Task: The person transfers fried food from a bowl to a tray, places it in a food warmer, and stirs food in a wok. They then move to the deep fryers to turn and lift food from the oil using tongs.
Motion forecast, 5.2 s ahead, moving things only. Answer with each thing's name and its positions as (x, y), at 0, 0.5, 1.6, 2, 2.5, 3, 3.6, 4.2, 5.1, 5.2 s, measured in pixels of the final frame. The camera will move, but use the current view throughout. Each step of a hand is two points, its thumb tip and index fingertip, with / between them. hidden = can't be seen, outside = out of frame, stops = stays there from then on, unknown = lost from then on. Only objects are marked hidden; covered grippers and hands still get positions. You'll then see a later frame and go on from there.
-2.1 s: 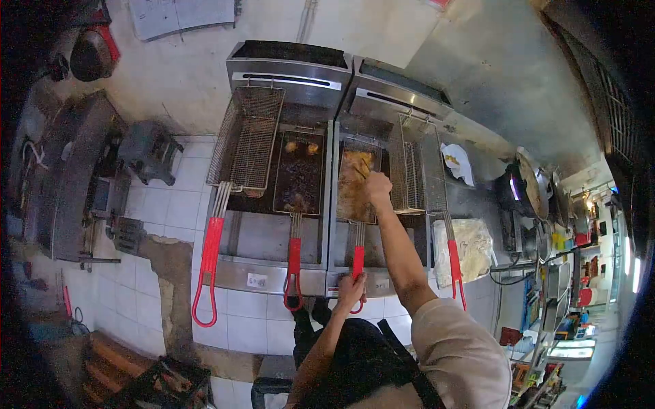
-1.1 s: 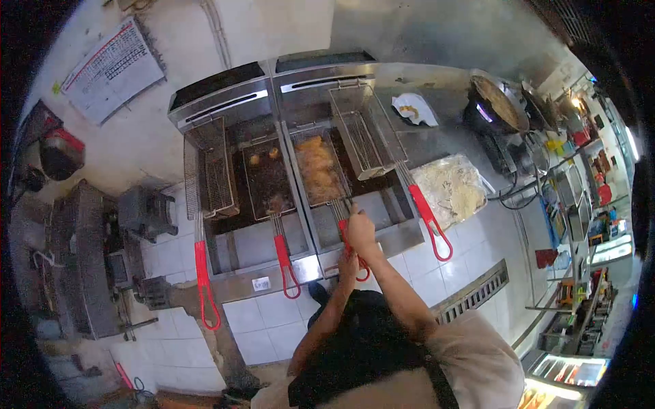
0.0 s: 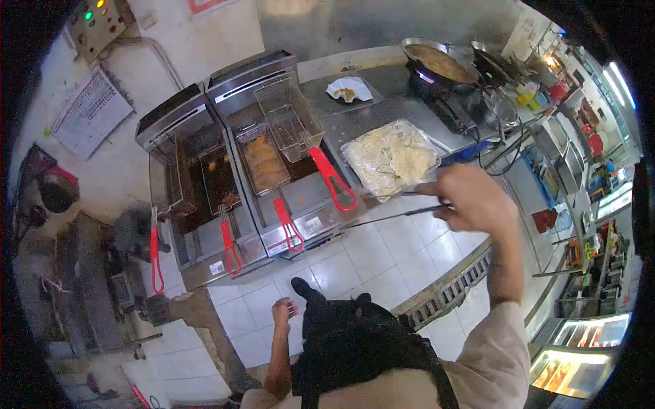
long metal wok spatula: hidden hidden (501, 81) (479, 76) (506, 81) (513, 52) (503, 52) (470, 71) (483, 56) (484, 57)
left hand: (287, 300)/(290, 301) (328, 307)/(330, 305) (476, 198)/(476, 201) (473, 143)/(472, 143) (473, 138)/(469, 140) (476, 131)/(473, 132) (477, 135)/(474, 136) (472, 194)/(471, 194) (462, 195)/(462, 195) (459, 208)/(458, 210)
right hand: (443, 213)/(427, 192) (353, 194)/(350, 191) (511, 102)/(511, 100) (482, 91)/(483, 89) (515, 100)/(514, 101) (530, 64)/(527, 61) (514, 43)/(518, 44) (488, 70)/(489, 73) (505, 56)/(503, 55) (506, 58)/(503, 56)

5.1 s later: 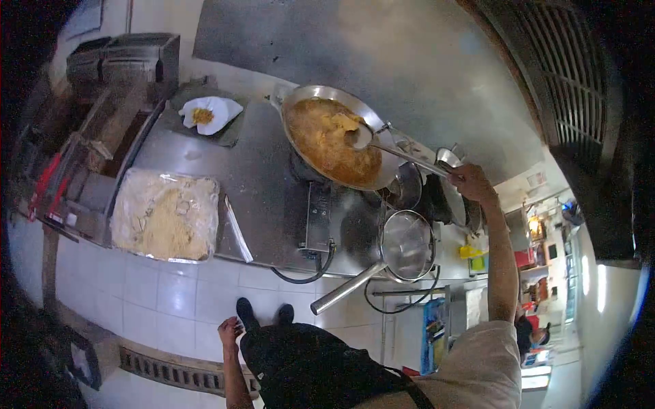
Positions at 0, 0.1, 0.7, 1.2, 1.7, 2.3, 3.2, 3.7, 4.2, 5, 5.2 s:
long metal wok spatula: (404, 156) (408, 159) (436, 165) (416, 171) (378, 168) (387, 177) (403, 195) (404, 195) (444, 177) (449, 177) (439, 172)
left hand: (232, 318)/(236, 318) (220, 328)/(224, 328) (232, 352)/(233, 348) (228, 370)/(231, 365) (228, 374)/(232, 371) (245, 376)/(251, 376) (237, 372)/(242, 369) (243, 370)/(243, 366) (246, 376)/(247, 373) (238, 361)/(240, 360) (238, 363)/(239, 360)
right hand: (450, 177)/(449, 174) (452, 182)/(450, 177) (472, 182)/(473, 179) (446, 175)/(447, 178) (395, 186)/(391, 187) (411, 203)/(407, 195) (420, 240)/(421, 226) (423, 244)/(425, 229) (477, 197)/(476, 192) (481, 174)/(483, 176) (464, 173)/(471, 178)

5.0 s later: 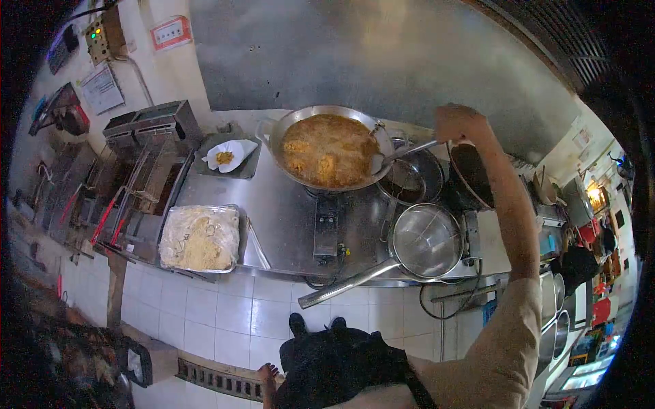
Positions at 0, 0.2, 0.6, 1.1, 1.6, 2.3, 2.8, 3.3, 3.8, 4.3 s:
long metal wok spatula: (409, 151) (405, 151) (365, 168) (375, 166) (380, 153) (400, 157) (410, 177) (404, 172) (399, 140) (392, 133)
right hand: (444, 136)/(451, 138) (433, 142)/(443, 145) (388, 182)/(387, 184) (399, 189)/(399, 182) (418, 194)/(417, 186) (426, 154)/(433, 157) (444, 200)/(443, 194) (436, 203)/(437, 199) (425, 171)/(426, 167) (420, 162)/(418, 154)

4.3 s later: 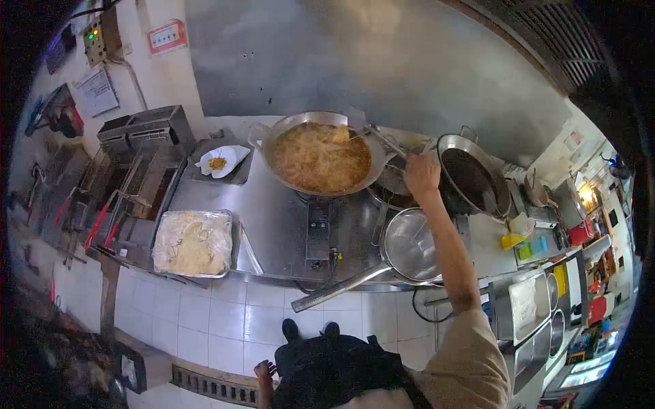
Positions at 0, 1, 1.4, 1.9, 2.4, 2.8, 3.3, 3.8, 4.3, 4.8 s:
long metal wok spatula: (383, 139) (353, 130) (338, 141) (352, 143) (358, 138) (395, 169) (396, 173) (398, 156) (413, 154) (430, 203)
right hand: (410, 167)/(408, 159) (382, 151)/(382, 149) (372, 159)/(373, 156) (383, 159)/(384, 157) (399, 170)/(397, 160) (449, 198)/(449, 194) (445, 195)/(441, 185) (440, 172)/(444, 167) (462, 198)/(461, 187) (449, 238)/(438, 236)

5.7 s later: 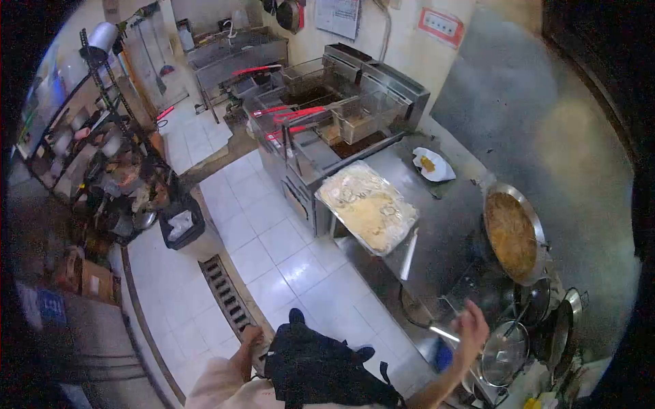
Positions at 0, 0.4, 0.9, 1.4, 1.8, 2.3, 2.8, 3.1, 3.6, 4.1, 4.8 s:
red-handled fryer basket full of golden pieces: (330, 132) (330, 132) (330, 132) (330, 132) (330, 132) (330, 132) (330, 132) (330, 132) (341, 126) (339, 123) (340, 128)
left hand: (260, 326)/(262, 327) (256, 265)/(259, 267) (197, 237)/(199, 240) (214, 161)/(214, 164) (270, 111)/(271, 114) (270, 110)/(267, 115) (271, 109)/(268, 113) (275, 109)/(270, 114) (261, 108)/(261, 112) (223, 125)/(222, 130) (210, 150)/(211, 153)
right hand: (464, 314)/(470, 303) (290, 238)/(293, 231) (244, 147)/(251, 145) (280, 126)/(296, 127) (274, 120)/(285, 120) (274, 134)/(284, 133) (283, 133)/(291, 132) (285, 140)/(292, 140) (291, 121)/(287, 125) (285, 120)/(282, 125) (289, 124)/(286, 127)

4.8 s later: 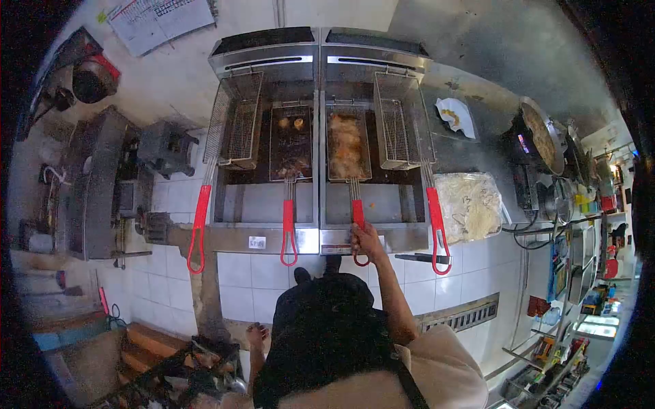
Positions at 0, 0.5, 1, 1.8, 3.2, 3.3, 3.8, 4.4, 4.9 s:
left hand: (255, 322)/(261, 323) (256, 306)/(258, 307) (435, 345)/(448, 328) (497, 308)/(495, 310) (525, 261)/(522, 263) (531, 265)/(527, 265) (551, 283)/(549, 284) (546, 317)/(543, 315) (535, 342)/(533, 343)
right hand: (355, 225)/(355, 232) (364, 240)/(376, 230) (450, 323)/(444, 310) (538, 331)/(546, 324) (530, 334)/(527, 333) (534, 330)/(533, 330) (515, 347)/(513, 346) (533, 373)/(532, 372) (520, 378)/(518, 378)

